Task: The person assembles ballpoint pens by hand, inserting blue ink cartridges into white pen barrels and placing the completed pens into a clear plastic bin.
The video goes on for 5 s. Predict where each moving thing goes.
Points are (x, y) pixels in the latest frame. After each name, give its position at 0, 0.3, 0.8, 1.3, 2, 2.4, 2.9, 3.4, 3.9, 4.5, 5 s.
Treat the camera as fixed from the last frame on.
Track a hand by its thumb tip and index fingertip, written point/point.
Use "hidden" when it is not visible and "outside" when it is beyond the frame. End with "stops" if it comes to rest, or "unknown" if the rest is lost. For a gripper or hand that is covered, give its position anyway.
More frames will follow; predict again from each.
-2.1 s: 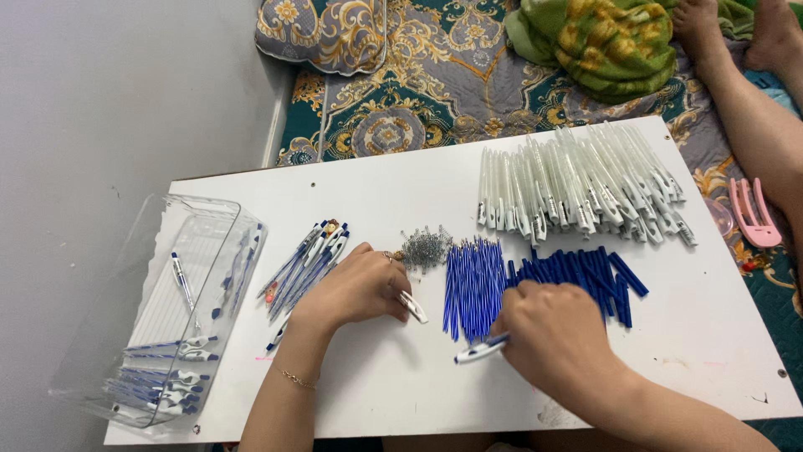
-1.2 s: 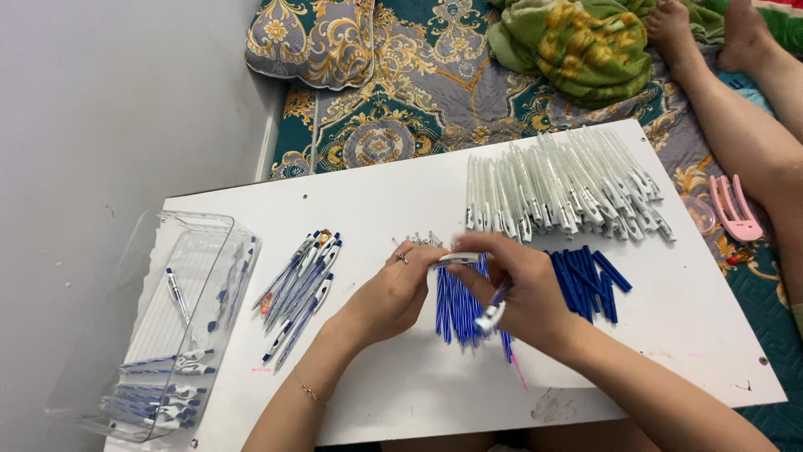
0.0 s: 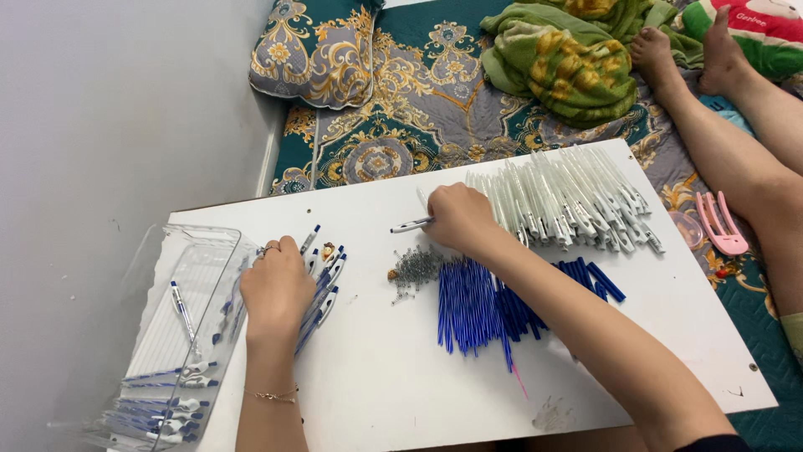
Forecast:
white and blue ballpoint pen: (420, 223) (427, 203) (461, 168) (517, 267) (518, 298) (525, 249) (528, 259) (558, 282) (534, 260) (526, 271) (608, 214)
pen with clear and white barrel: (305, 247) (311, 223) (390, 236) (426, 257) (440, 267) (451, 278) (440, 278) (410, 269) (430, 292) (459, 262) (531, 232)
left hand: (296, 264)/(290, 261) (304, 239)/(305, 233) (392, 246)/(384, 215) (427, 273)/(429, 231) (442, 291)/(446, 247) (442, 302)/(461, 270) (438, 289)/(459, 273) (409, 259)/(413, 233) (398, 242)/(400, 242) (412, 253)/(418, 263) (461, 299)/(475, 298)
right hand: (436, 229)/(435, 220) (439, 213)/(443, 204) (468, 172)/(475, 182) (453, 257)/(451, 262) (450, 266)/(450, 272) (466, 245)/(458, 242) (470, 239)/(474, 254) (541, 268)/(536, 268) (537, 272)/(561, 284) (470, 268)/(459, 251) (551, 197)/(535, 213)

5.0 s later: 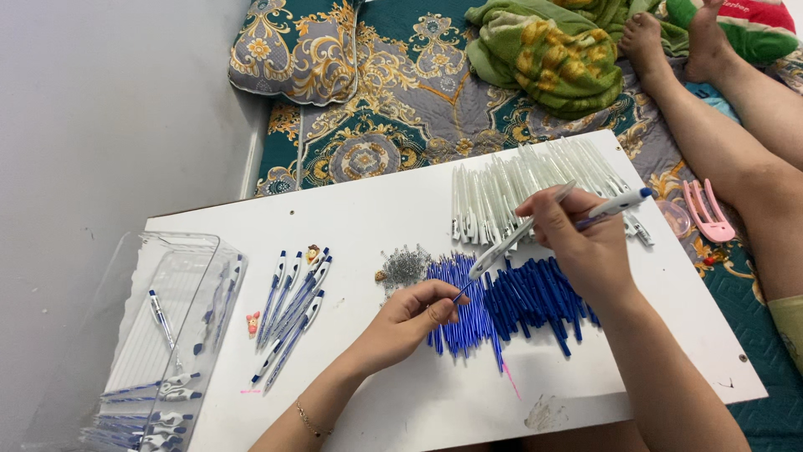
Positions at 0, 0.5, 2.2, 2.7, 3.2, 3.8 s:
white and blue ballpoint pen: (600, 212) (613, 194) (614, 191) (599, 198) (564, 162) (463, 178)
pen with clear and white barrel: (521, 232) (541, 235) (565, 227) (554, 236) (567, 240) hidden
thin blue ink cartridge: (462, 291) (443, 302) hidden hidden hidden hidden
left hand: (450, 303)/(465, 301) (449, 304)/(459, 302) outside outside (399, 336)/(399, 328) (386, 284)/(378, 284)
right hand: (540, 195)/(525, 211) (565, 172)/(547, 211) (566, 165)/(545, 202) (553, 173)/(533, 207) (539, 167)/(565, 187) (479, 187)/(485, 166)

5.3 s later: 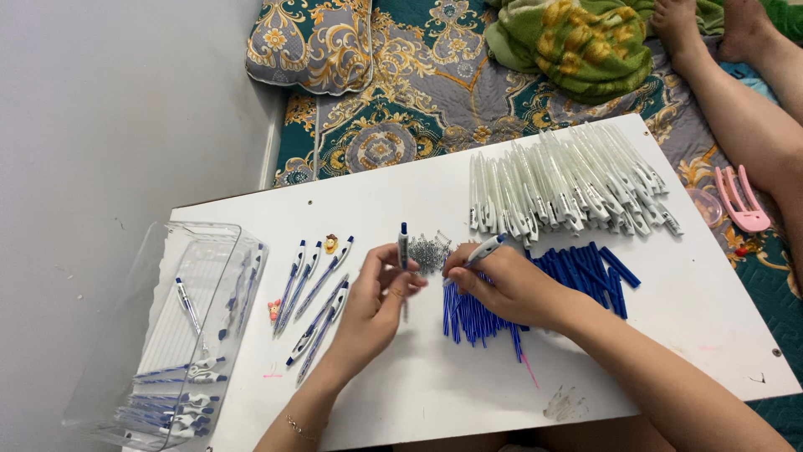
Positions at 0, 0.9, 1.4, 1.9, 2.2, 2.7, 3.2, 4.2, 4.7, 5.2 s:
white and blue ballpoint pen: (479, 254) (504, 299) (521, 254) (528, 248) (525, 264) (586, 232) (559, 250) (659, 190) (544, 232) (425, 236)
pen with clear and white barrel: (404, 266) (433, 292) (444, 299) (446, 307) (427, 332) (423, 330) (413, 300) (578, 197) hidden hidden
thin blue ink cartridge: hidden hidden hidden hidden hidden hidden hidden (469, 284) (453, 308) (452, 301)
left hand: (404, 275)/(408, 251) (446, 299)/(423, 283) (454, 310)/(450, 280) (445, 326)/(459, 273) (437, 333)/(459, 285) (438, 326)/(454, 282) (397, 265)/(397, 261) (451, 305)/(466, 304) (451, 305)/(451, 315) (457, 307)/(440, 322)
right hand: (455, 260)/(446, 270) (445, 293)/(454, 294) (477, 247)/(457, 245) (467, 258)/(474, 270) (471, 268)/(468, 278) (551, 233)/(534, 239) (565, 261)/(569, 256) (602, 168)/(581, 186) (481, 245)/(488, 254) (421, 253)/(458, 252)

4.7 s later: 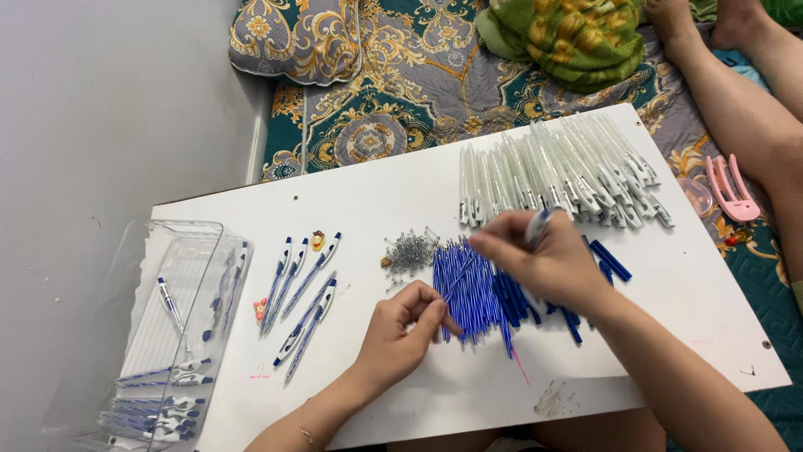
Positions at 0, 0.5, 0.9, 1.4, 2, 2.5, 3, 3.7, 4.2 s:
white and blue ballpoint pen: (537, 227) (415, 232) (406, 211) (454, 156) (450, 157) (420, 185) (424, 171) (484, 284) (512, 241)
pen with clear and white barrel: (310, 331) (310, 331) (310, 331) (323, 302) (337, 268) (356, 266) (378, 282) (403, 298) (413, 313)
left hand: (443, 304)/(443, 314) (449, 305)/(431, 321) (455, 309)/(433, 317) (331, 311)/(319, 299) (343, 281)/(333, 277) (370, 274)/(356, 248) (392, 277)/(393, 266) (425, 304)/(391, 260) (434, 320)/(413, 274)
right hand: (473, 242)/(479, 251) (411, 250)/(449, 248) (405, 228)/(435, 222) (463, 167)/(484, 126) (453, 167)/(472, 147) (421, 193)/(421, 182) (444, 180)/(431, 169) (434, 291)/(431, 284) (475, 246)/(457, 257)

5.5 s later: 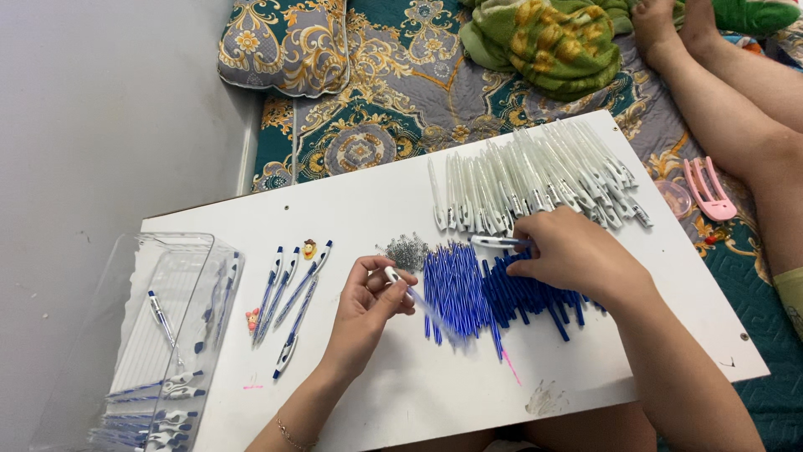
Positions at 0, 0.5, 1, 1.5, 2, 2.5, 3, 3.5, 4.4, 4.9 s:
white and blue ballpoint pen: (502, 242) (479, 274) (637, 161) (509, 218) (389, 235) (373, 206) (403, 169) (404, 169) (495, 288) (484, 305)
pen with clear and white barrel: (423, 305) (432, 273) (547, 192) (501, 266) (426, 186) hidden hidden hidden hidden hidden
pen with clear and white barrel: (297, 328) (297, 328) (297, 328) (297, 328) (297, 328) (300, 306) (303, 289) (305, 273) (379, 321) (335, 304)
thin blue ink cartridge: hidden hidden (445, 284) (437, 304) (438, 304) hidden hidden hidden hidden hidden
left hand: (402, 285)/(393, 270) (402, 282)/(402, 277) (429, 305)/(447, 307) (433, 308)/(435, 313) (455, 315)/(430, 329) (319, 296)/(308, 293) (310, 298)/(299, 290) (304, 302)/(303, 289) (379, 289)/(374, 252) (351, 282)/(329, 270)
right hand: (510, 272)/(534, 259) (450, 286)/(431, 264) (588, 144)/(566, 171) (469, 222)/(472, 233) (413, 236)/(430, 243) (392, 217)/(403, 212) (442, 186)/(433, 137) (432, 184)/(429, 151) (431, 299)/(428, 294) (419, 312)/(416, 306)

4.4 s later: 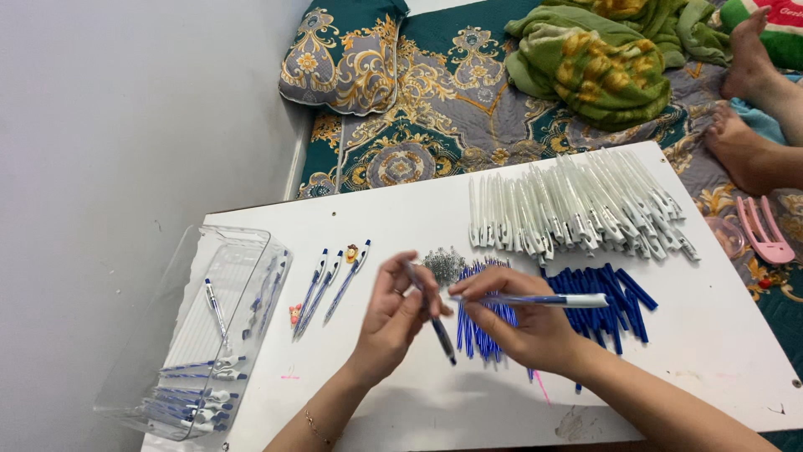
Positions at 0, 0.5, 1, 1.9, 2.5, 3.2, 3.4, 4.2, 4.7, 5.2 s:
white and blue ballpoint pen: (533, 300) (520, 317) (517, 323) (510, 356) (525, 338) (515, 337) (523, 325) (535, 300) (532, 300) (536, 308)
pen with clear and white barrel: (430, 311) (401, 290) (411, 297) (396, 297) (343, 270) (354, 269) (334, 260) (400, 285) (378, 274) (361, 314)
thin blue ink cartridge: hidden hidden hidden hidden (391, 283) (429, 299) (446, 290) (457, 252) (478, 250) hidden
left hand: (421, 293)/(419, 258) (397, 282)/(378, 270) (414, 291)/(393, 277) (389, 290)/(364, 278) (325, 266)/(300, 254) (333, 257)/(312, 241) (305, 251)/(292, 237) (415, 287)/(407, 291) (423, 276)/(420, 286) (438, 303)/(433, 309)
right hand: (470, 305)/(468, 300) (457, 317)/(455, 311) (453, 321)/(453, 319) (447, 328)/(444, 309) (460, 301)/(445, 294) (458, 310)/(450, 312) (466, 297)/(461, 301) (476, 274)/(464, 272) (469, 277)/(461, 278) (501, 292)/(510, 308)

